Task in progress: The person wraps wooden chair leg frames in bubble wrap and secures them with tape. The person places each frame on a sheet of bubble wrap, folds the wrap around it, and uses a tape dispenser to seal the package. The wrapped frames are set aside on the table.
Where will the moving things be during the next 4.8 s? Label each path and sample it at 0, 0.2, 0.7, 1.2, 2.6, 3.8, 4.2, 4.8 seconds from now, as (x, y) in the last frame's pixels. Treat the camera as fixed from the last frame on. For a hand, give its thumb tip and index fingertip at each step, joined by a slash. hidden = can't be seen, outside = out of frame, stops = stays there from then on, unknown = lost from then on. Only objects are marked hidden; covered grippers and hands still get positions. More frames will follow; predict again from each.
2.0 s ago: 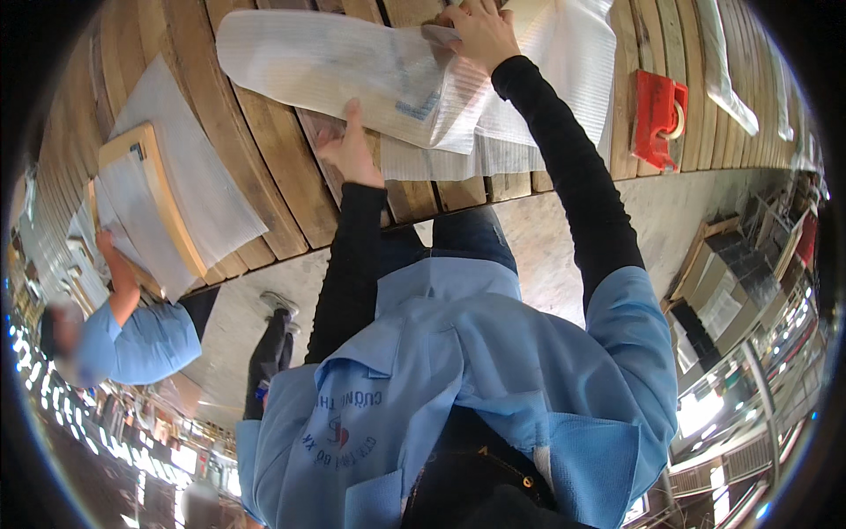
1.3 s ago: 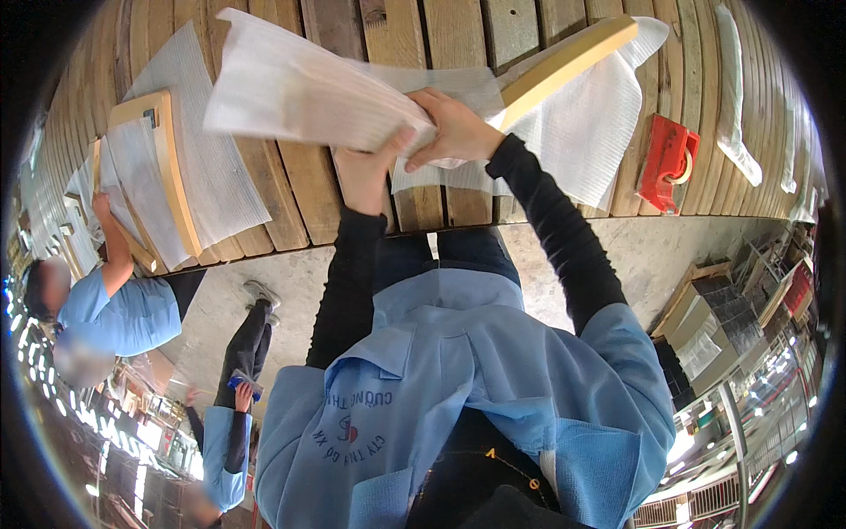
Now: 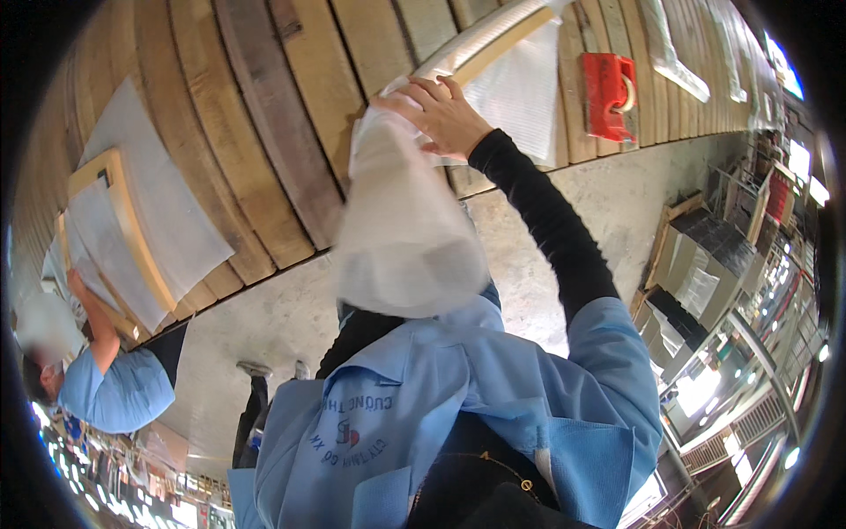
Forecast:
L-shaped wooden chair leg frame: (423, 99) (420, 97) (424, 99) (424, 106) (406, 128) (435, 71) (422, 67) (435, 52)
bubble wrap sheet: (403, 218) (336, 200) (341, 200) (363, 237) (501, 153) (289, 62) (320, 51) (313, 36)
bubble wrap sheet: (509, 86) (500, 95) (557, 101) (529, 93) (462, 60) (499, 65) (511, 73) (507, 20)
left hand: (389, 181)/(362, 169) (393, 162)/(354, 158) (405, 142)/(348, 169) (409, 151)/(368, 166) (405, 166)/(392, 149) (358, 57)/(313, 71) (355, 67)/(308, 70) (400, 86)/(397, 76)
right hand: (417, 136)/(387, 97) (598, 105)/(607, 98) (632, 133)/(625, 136) (559, 117)/(553, 111) (416, 192)/(402, 189) (531, 119)/(555, 125) (577, 107)/(573, 109) outside

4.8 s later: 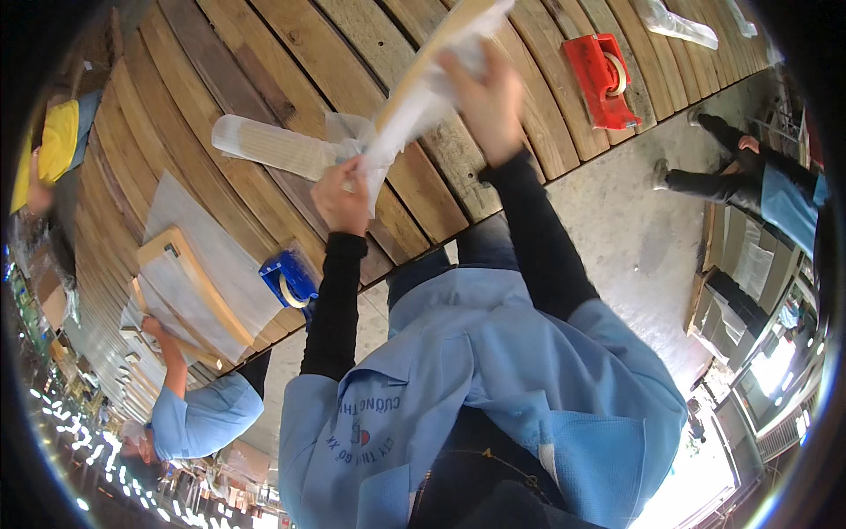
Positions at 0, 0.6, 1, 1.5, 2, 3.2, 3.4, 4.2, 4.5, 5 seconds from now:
L-shaped wooden chair leg frame: (377, 139) (373, 133) (389, 119) (269, 126) (300, 93) (329, 103) (330, 108) (346, 79) (362, 87) (360, 109)
bubble wrap sheet: (284, 148) (282, 148) (279, 127) hidden hidden (319, 154) (319, 159) (309, 157) (288, 170) (289, 172)
bubble wrap sheet: (430, 86) (417, 37) (423, 39) (197, 103) (239, 66) (225, 58) (228, 65) (272, 1) (308, 32) (331, 58)
left hand: (366, 168)/(360, 161) (422, 108)/(399, 86) (418, 84)/(405, 73) (315, 166)/(291, 114) (345, 146)/(325, 93) (339, 130)/(312, 81) (333, 131)/(307, 88) (341, 106)/(326, 65) (332, 96)/(331, 66) (339, 90)/(334, 62)
right hand: (440, 59)/(454, 45) (405, 37)/(410, 32) (436, 69)/(432, 63) (395, 44)/(352, 25) (390, 124)/(378, 102) (634, 102)/(627, 103) (655, 116)/(648, 113) (373, 129)/(364, 131) (350, 102)/(332, 119) (309, 155)/(322, 156)

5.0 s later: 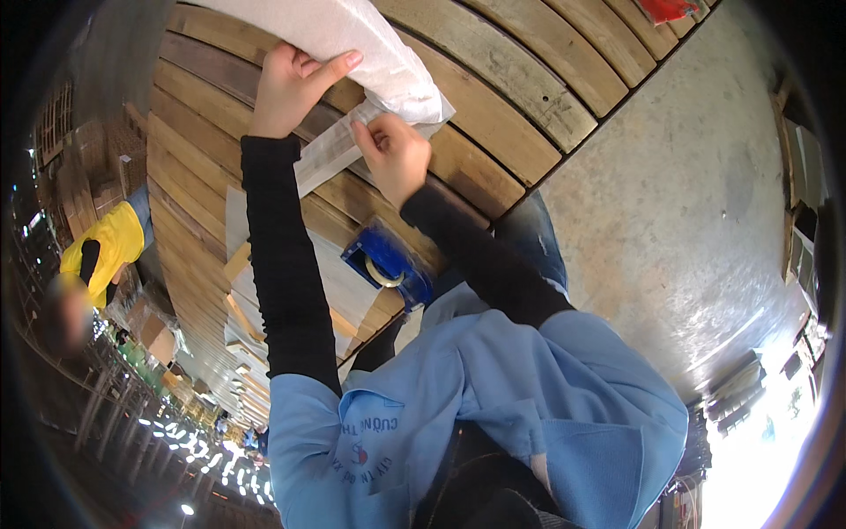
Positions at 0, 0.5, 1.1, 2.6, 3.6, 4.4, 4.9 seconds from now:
L-shaped wooden chair leg frame: (383, 66) (356, 60) (374, 30) (401, 13) (396, 20) (400, 4) (364, 29)
bubble wrap sheet: (330, 148) (355, 137) (400, 156) (445, 99) (443, 123) (456, 113) (411, 131)
bubble wrap sheet: (330, 29) (227, 31) (266, 43) (320, 18) (305, 27) (324, 13) (263, 35)
red tape dispenser: (668, 8) (668, 8) hidden (586, 4) (562, 4) (562, 4) outside
left hand: (351, 54)/(338, 33) (349, 78)/(313, 43) (225, 46)/(241, 46) (430, 43)/(422, 51) (432, 51)/(413, 59) (446, 37)/(422, 46) (343, 281)/(338, 278)
right hand: (353, 130)/(368, 127) (407, 99)/(406, 79) (448, 56)/(420, 34) (592, 34)/(588, 41) (543, 74)/(546, 76) (437, 9)/outside (571, 23)/(618, 32)

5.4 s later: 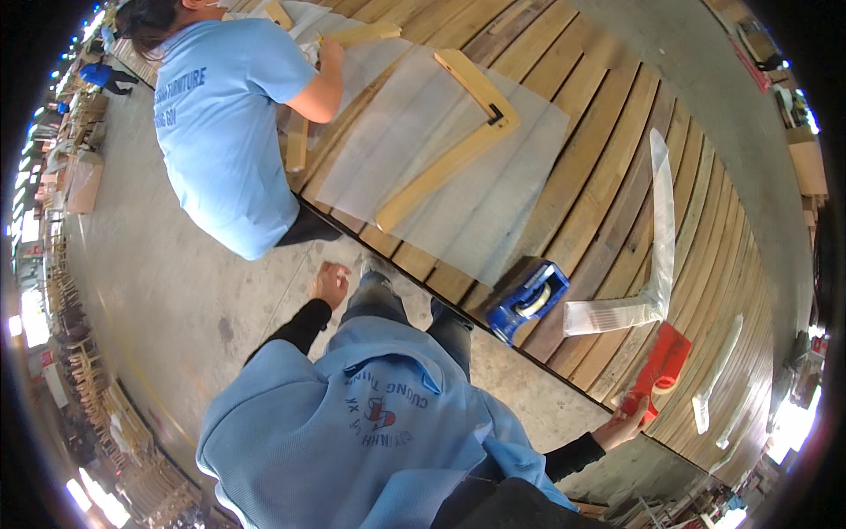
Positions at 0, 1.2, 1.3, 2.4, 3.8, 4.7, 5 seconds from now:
red tape dispenser: (658, 370) (609, 208) (605, 203) (591, 192) stops
L-shaped wooden chair leg frame: (476, 143) (476, 143) (476, 143) (476, 143) (501, 150) (494, 117) (494, 122)
bubble wrap sheet: (324, 73) (324, 73) (324, 73) (324, 73) (324, 73) (336, 83) (337, 92)
left hand: (342, 280)/(346, 274) (287, 275)/(289, 271) (292, 265)/(294, 259) (318, 208)/(322, 196) (319, 164)/(322, 158) (353, 133)/(340, 108) (363, 125)/(371, 111)
right hand: (645, 400)/(646, 399) (594, 198)/(616, 231) (594, 204)/(618, 234) (447, 190)/(470, 183) (447, 207)/(470, 217) (419, 189)/(436, 195) (412, 198)/(428, 205)

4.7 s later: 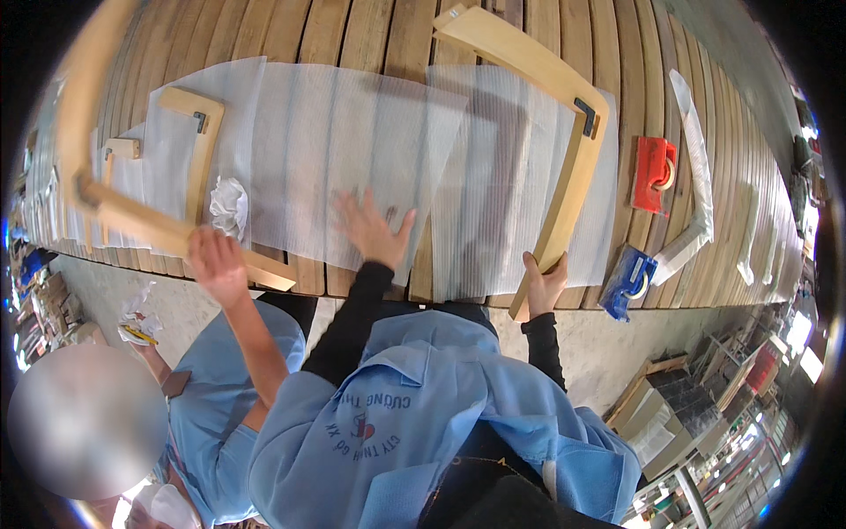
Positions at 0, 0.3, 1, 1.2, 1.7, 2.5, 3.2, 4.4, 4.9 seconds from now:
L-shaped wooden chair leg frame: (582, 152) (592, 167) (609, 197) (603, 186) (615, 168) (612, 202) (616, 289) (538, 355) (501, 256)
L-shaped wooden chair leg frame: (119, 212) (119, 212) (291, 126) (295, 120) outside (422, 21) stops
bubble wrap sheet: (350, 161) (350, 164) (363, 173) (363, 173) (363, 173) (355, 162) (418, 205) (462, 312) (439, 232)
left hand: (412, 212)/(372, 185) (410, 190)/(405, 166) (316, 136)/(283, 138) (315, 141)/(292, 143) (356, 1)/outside (400, 154)/(424, 123) (477, 226)/(475, 187) (530, 382)/(579, 360) (443, 303)/(432, 268)
right hand: (529, 255)/(545, 251) (532, 271)/(545, 267) (534, 289)/(548, 286) (534, 278)/(550, 277) (538, 255)/(555, 257) (530, 278)/(546, 278) (527, 362)/(537, 360) (638, 456)/(655, 381) (576, 232)/(563, 230)

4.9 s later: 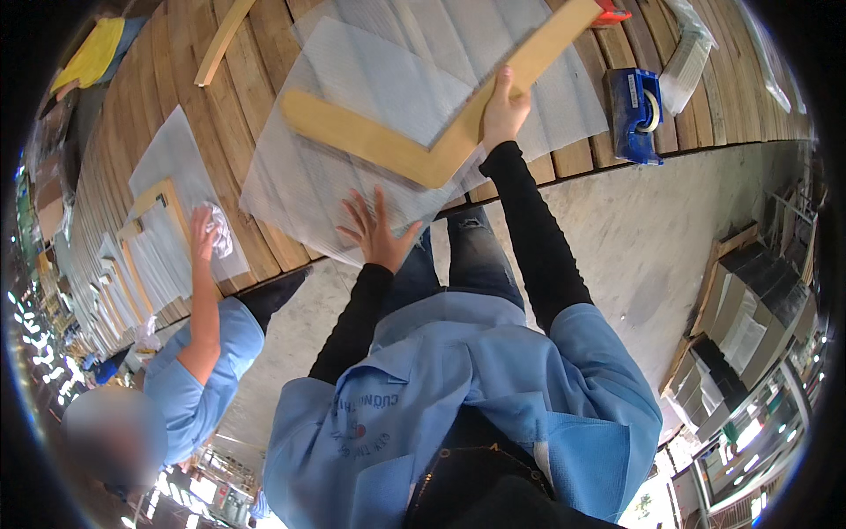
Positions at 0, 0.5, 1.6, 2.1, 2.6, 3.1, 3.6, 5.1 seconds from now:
L-shaped wooden chair leg frame: (456, 143) (459, 130) (479, 120) (480, 115) (452, 113) (447, 110) (418, 98) (433, 120)
bubble wrap sheet: (502, 53) (502, 53) (502, 53) (502, 53) (457, 55) (416, 35) (401, 36) (475, 65)
bubble wrap sheet: (357, 145) (364, 145) (360, 174) (368, 175) (363, 179) (354, 181) (330, 177) (342, 177)
left hand: (416, 221)/(378, 186) (435, 187)/(407, 150) (387, 183)/(393, 170) (396, 152)/(409, 121) (369, 168)/(381, 132) (367, 166)/(376, 130) (344, 167)/(348, 131) (367, 158)/(363, 117)
right hand: (506, 68)/(501, 79) (464, 75)/(513, 81) (456, 196)/(445, 171) (453, 194)/(447, 172) (513, 106)/(521, 78) (515, 66)/(536, 58) (494, 52)/(521, 38) (522, 82)/(520, 91)

